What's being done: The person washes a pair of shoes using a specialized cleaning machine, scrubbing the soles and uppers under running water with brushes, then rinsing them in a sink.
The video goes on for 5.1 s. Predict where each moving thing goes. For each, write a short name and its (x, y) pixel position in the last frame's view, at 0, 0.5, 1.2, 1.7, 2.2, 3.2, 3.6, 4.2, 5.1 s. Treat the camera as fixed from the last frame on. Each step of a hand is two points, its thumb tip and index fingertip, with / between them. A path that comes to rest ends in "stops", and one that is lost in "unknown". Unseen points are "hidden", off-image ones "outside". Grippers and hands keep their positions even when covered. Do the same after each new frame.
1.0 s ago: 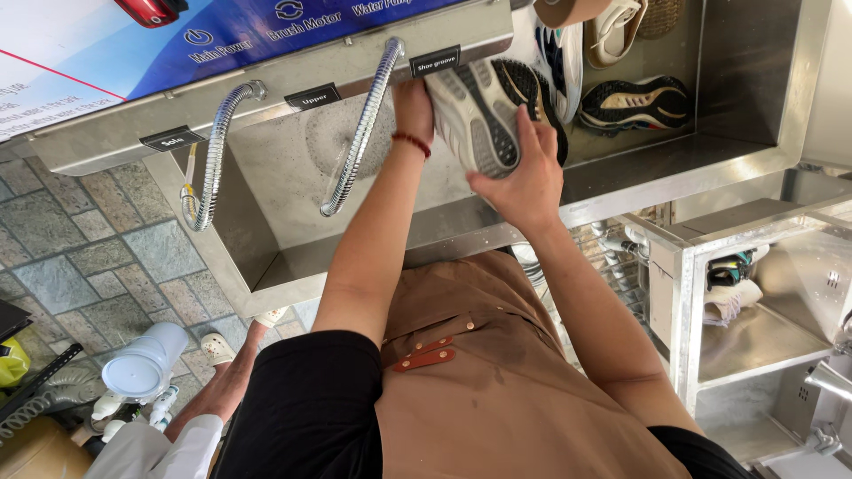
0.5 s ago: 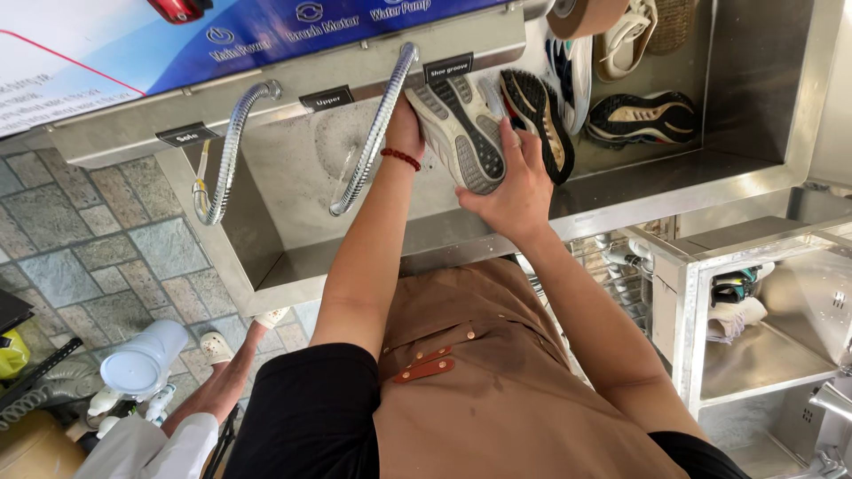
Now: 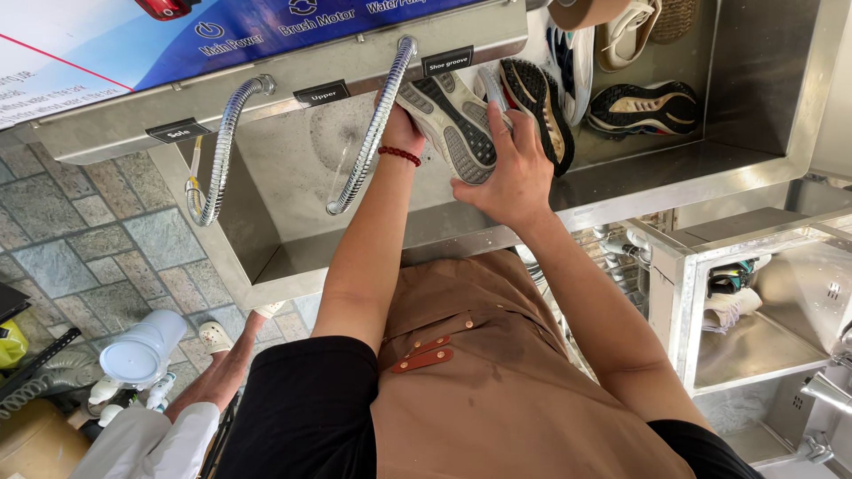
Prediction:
white sneaker with grey sole: (450, 122) (467, 166) (492, 225) (506, 258) (550, 318) (488, 407) (469, 284) (452, 109) (449, 114)
left hand: (392, 82)/(405, 78) (392, 119)/(416, 105) (452, 217)/(451, 169) (472, 271)/(436, 207) (494, 335)/(441, 293) (388, 436)/(364, 325) (427, 251)/(426, 180) (408, 59)/(422, 55) (414, 75)/(412, 59)
right hand: (459, 182)/(494, 103) (484, 232)/(516, 160) (506, 268)/(547, 208) (538, 273)/(559, 213) (632, 332)/(697, 340) outside/(693, 401) (468, 360)/(543, 297) (428, 178)/(488, 122) (422, 187)/(483, 132)

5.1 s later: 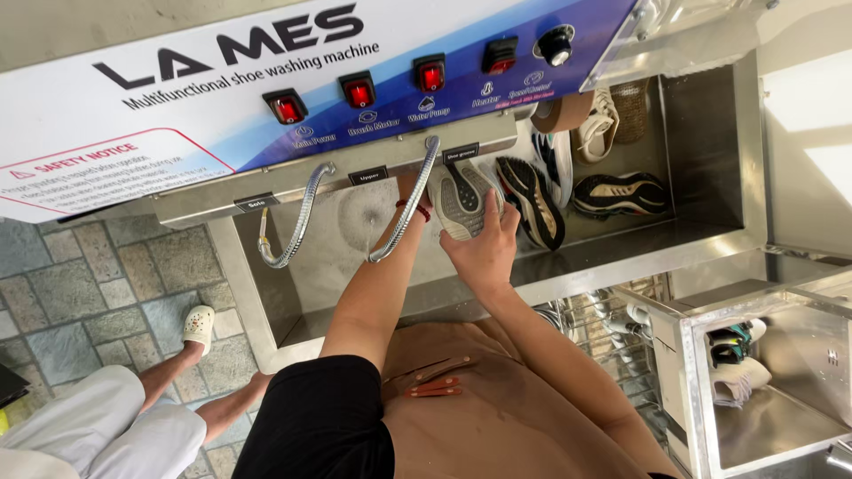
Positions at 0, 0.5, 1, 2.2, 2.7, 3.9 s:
white sneaker with grey sole: (462, 192) (468, 197) (473, 232) (485, 245) (460, 196) (521, 269)
left hand: (431, 165)/(429, 154) (413, 152)/(427, 147) (420, 194)/(437, 187) (444, 195)/(449, 186) (408, 150)/(423, 145) (424, 257)/(426, 241)
right hand: (445, 243)/(492, 200) (447, 242)/(497, 197) (474, 289)/(518, 241) (488, 300)/(529, 257) (442, 235)/(485, 192) (551, 329)/(565, 303)

